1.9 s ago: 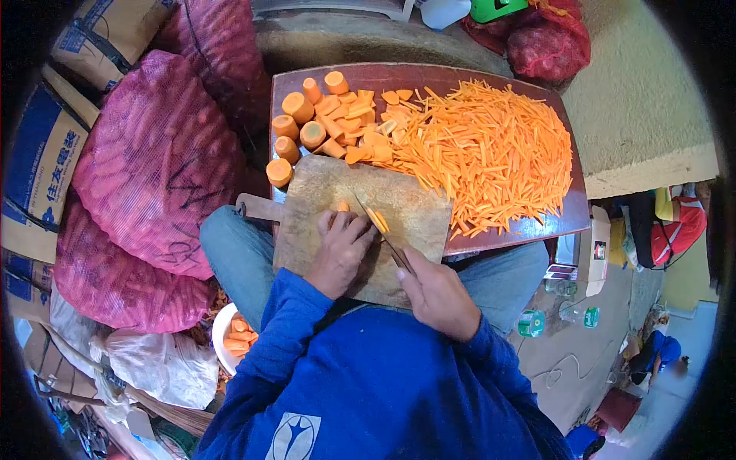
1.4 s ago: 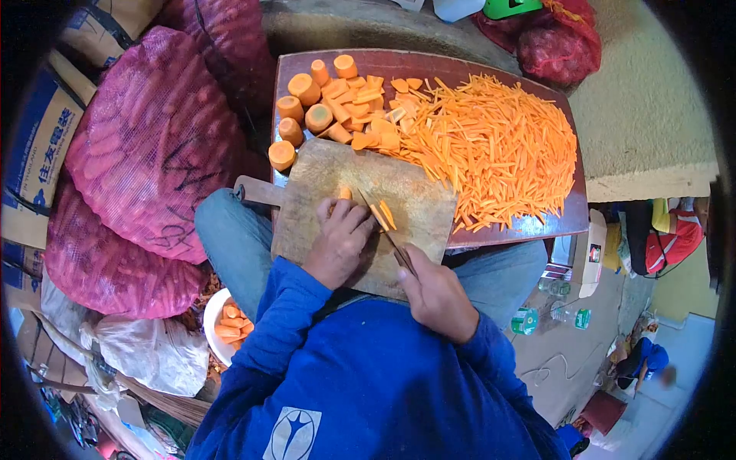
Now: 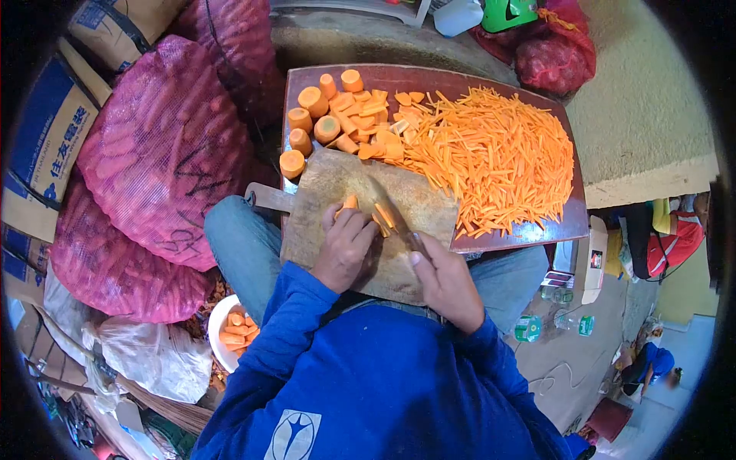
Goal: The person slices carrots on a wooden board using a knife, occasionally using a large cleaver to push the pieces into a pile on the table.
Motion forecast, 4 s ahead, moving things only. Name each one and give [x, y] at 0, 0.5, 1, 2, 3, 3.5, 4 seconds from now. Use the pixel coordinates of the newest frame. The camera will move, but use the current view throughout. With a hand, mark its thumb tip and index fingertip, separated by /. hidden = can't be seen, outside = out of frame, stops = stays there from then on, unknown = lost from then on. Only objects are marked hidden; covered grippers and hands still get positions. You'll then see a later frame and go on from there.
kitchen knife with wooden handle: [399, 223] [445, 220] [411, 235] [424, 242] [437, 282] [465, 216] [450, 224]
small stack of carrot slices: [350, 202] [347, 211] [385, 217] [386, 216] [384, 218] [353, 199] [353, 199]
left hand: [370, 240]/[375, 224] [345, 219]/[343, 198] [394, 240]/[390, 220] [378, 245]/[386, 216] [377, 234]/[383, 214] [387, 239]/[390, 226] [385, 234]/[385, 218]
right hand: [413, 255]/[411, 235] [449, 248]/[446, 235] [427, 265]/[421, 249] [439, 275]/[436, 256] [462, 308]/[455, 295] [477, 244]/[475, 233] [462, 249]/[459, 238]

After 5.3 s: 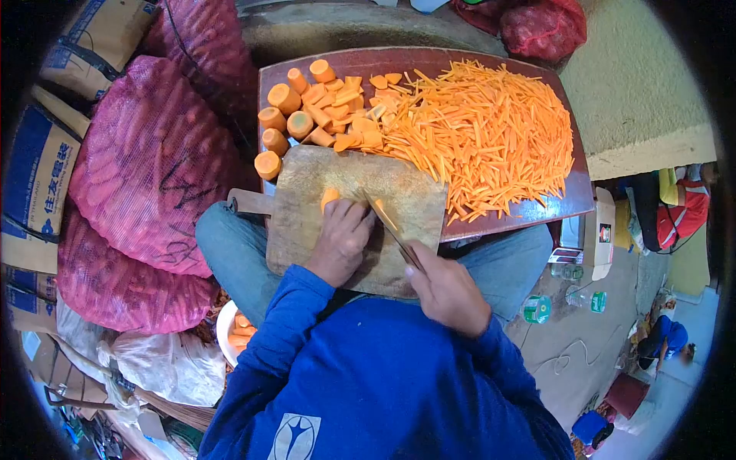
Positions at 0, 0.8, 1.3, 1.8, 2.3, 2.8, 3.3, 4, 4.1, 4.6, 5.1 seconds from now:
kitchen knife with wooden handle: [394, 233] [378, 217] [377, 218] [383, 227] [395, 226] [428, 220] [393, 222] [377, 234] [387, 247] [372, 236] [369, 228]
small stack of carrot slices: [330, 198] [330, 198] [330, 198] [330, 198] [330, 198] [330, 199] [367, 218] [372, 222] [377, 230] [368, 221] [365, 220]
left hand: [367, 235]/[374, 212] [366, 232]/[370, 213] [366, 232]/[369, 214] [363, 237]/[366, 213] [348, 224]/[349, 206] [326, 214]/[329, 198] [360, 241]/[365, 225] [364, 245]/[370, 224] [363, 245]/[368, 225] [360, 242]/[365, 224] [359, 240]/[360, 225]
right hand: [406, 272]/[408, 245] [396, 250]/[394, 231] [395, 252]/[393, 230] [400, 262]/[397, 240] [418, 263]/[412, 243] [426, 234]/[425, 215] [408, 248]/[401, 229] [390, 271]/[394, 246] [398, 284]/[403, 261] [388, 273]/[395, 250] [386, 268]/[390, 247]

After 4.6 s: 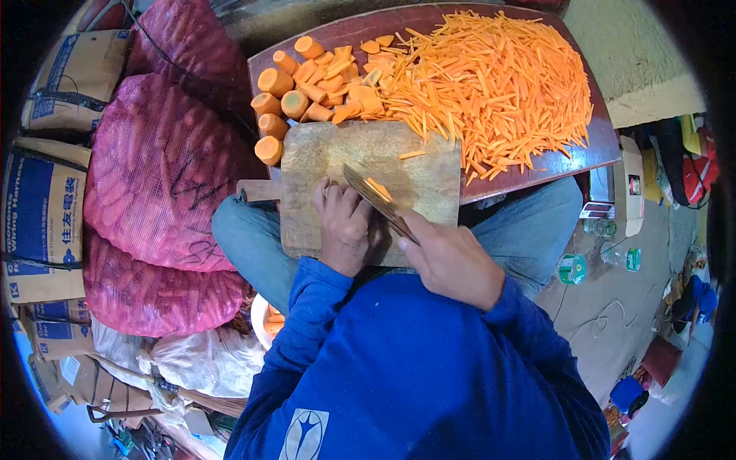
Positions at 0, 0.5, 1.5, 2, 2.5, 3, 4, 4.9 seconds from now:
kitchen knife with wooden handle: [382, 206] [377, 198] [442, 152] [473, 167] [458, 189] [440, 207] [435, 209] [401, 213]
flat carrot slice: hidden hidden hidden hidden hidden hidden [368, 97] [372, 149]
left hand: [373, 214]/[375, 194] [372, 212]/[370, 196] [366, 199]/[361, 194] [442, 148]/[434, 106] [393, 124]/[387, 95] [372, 106]/[367, 85] [368, 98]/[362, 92] [368, 219]/[376, 192]
right hand: [404, 244]/[409, 219] [400, 239]/[403, 215] [459, 181]/[454, 161] [472, 209]/[484, 195] [470, 232]/[484, 219] [455, 251]/[462, 228] [448, 253]/[457, 231] [425, 256]/[424, 223]

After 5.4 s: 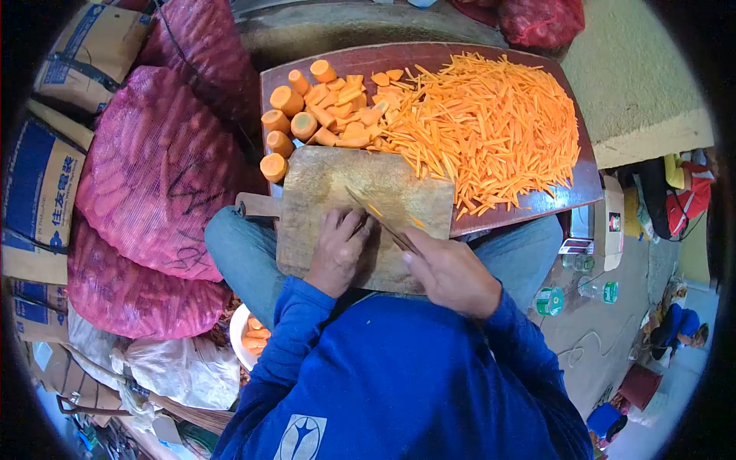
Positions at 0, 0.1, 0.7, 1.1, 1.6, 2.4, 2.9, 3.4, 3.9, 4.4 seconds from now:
kitchen knife with wooden handle: [386, 225] [385, 230] [372, 223] [371, 225] [377, 227] [368, 227] [365, 220] [418, 205] [431, 195] [433, 202]
flat carrot slice: [374, 212] [373, 214] [369, 212] [367, 215] [359, 215] [365, 211] [359, 214] hidden hidden hidden
left hand: [365, 241]/[372, 216] [364, 243]/[371, 217] [362, 242]/[366, 216] [361, 239]/[363, 218] [357, 237]/[357, 222] [358, 236]/[358, 222] [356, 233]/[355, 221] [342, 221]/[340, 215] [355, 200]/[352, 192] [360, 139]/[356, 122]
right hand: [404, 259]/[407, 233] [406, 266]/[405, 244] [390, 254]/[391, 231] [390, 259]/[394, 238] [400, 257]/[397, 240] [381, 253]/[383, 234] [384, 247]/[383, 233] [440, 231]/[436, 216] [447, 222]/[442, 209] [444, 230]/[441, 213]

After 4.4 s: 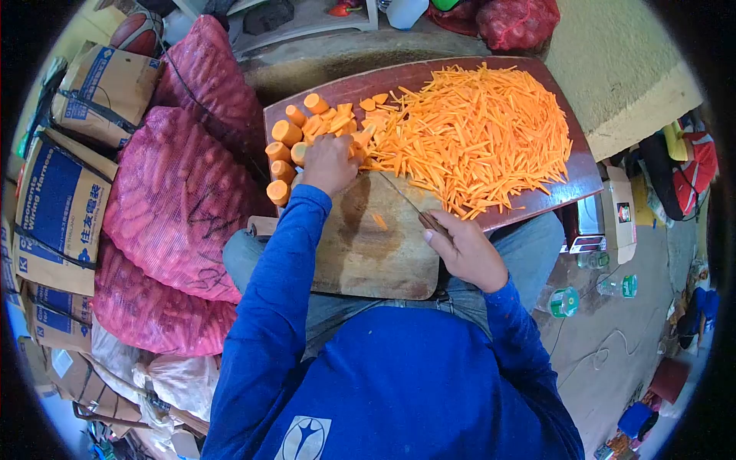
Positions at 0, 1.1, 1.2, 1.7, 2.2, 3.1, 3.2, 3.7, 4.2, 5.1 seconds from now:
kitchen knife with wooden handle: [416, 209] [408, 225] [412, 217] [382, 243] [369, 239] [370, 246] [359, 236] [364, 244] [361, 239] [369, 248]
flat carrot slice: [355, 149] [360, 234] [360, 234] [368, 234] [365, 229] [367, 233] [364, 229] [367, 233] [367, 232] [360, 232]
left hand: [353, 161]/[348, 147] [348, 253]/[360, 240] [348, 249]/[358, 235] [352, 257]/[364, 233] [358, 254]/[362, 233] [355, 259]/[359, 232] [356, 258]/[359, 234] [353, 256]/[353, 235] [351, 257]/[351, 236] [341, 241]/[337, 233]
right hand: [427, 234]/[426, 220] [420, 252]/[420, 239] [425, 242]/[425, 227] [401, 274]/[400, 253] [384, 269]/[384, 246] [390, 274]/[386, 253] [380, 265]/[376, 245] [383, 272]/[382, 251] [380, 266]/[378, 248] [391, 273]/[386, 258]

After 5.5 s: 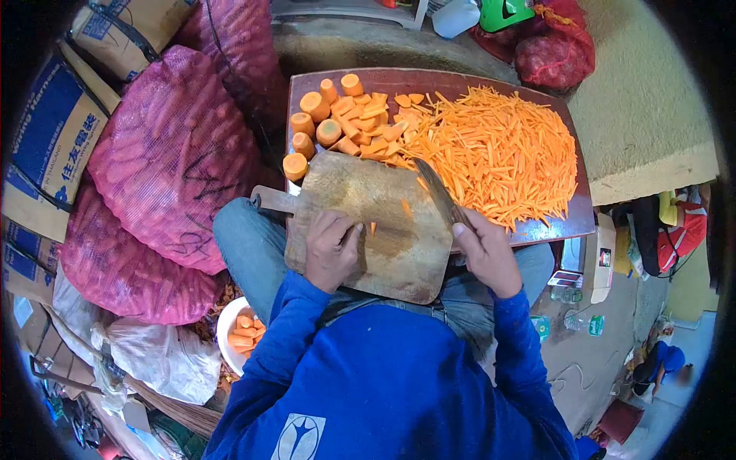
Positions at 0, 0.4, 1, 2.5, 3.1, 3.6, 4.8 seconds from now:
kitchen knife with wooden handle: [443, 200] [425, 214] [433, 229] [385, 230] [383, 236] [387, 243] [377, 242]
left hand: [357, 229]/[355, 223] [356, 188]/[355, 174] [374, 121]/[377, 110] [370, 255]/[377, 232] [367, 255]/[375, 231] [367, 254]/[370, 233] [365, 254]/[364, 241]
right hand: [455, 227]/[451, 217] [441, 248]/[436, 237] [442, 256]/[438, 238] [404, 265]/[403, 242] [403, 271]/[400, 243] [403, 273]/[400, 249] [397, 271]/[393, 249]

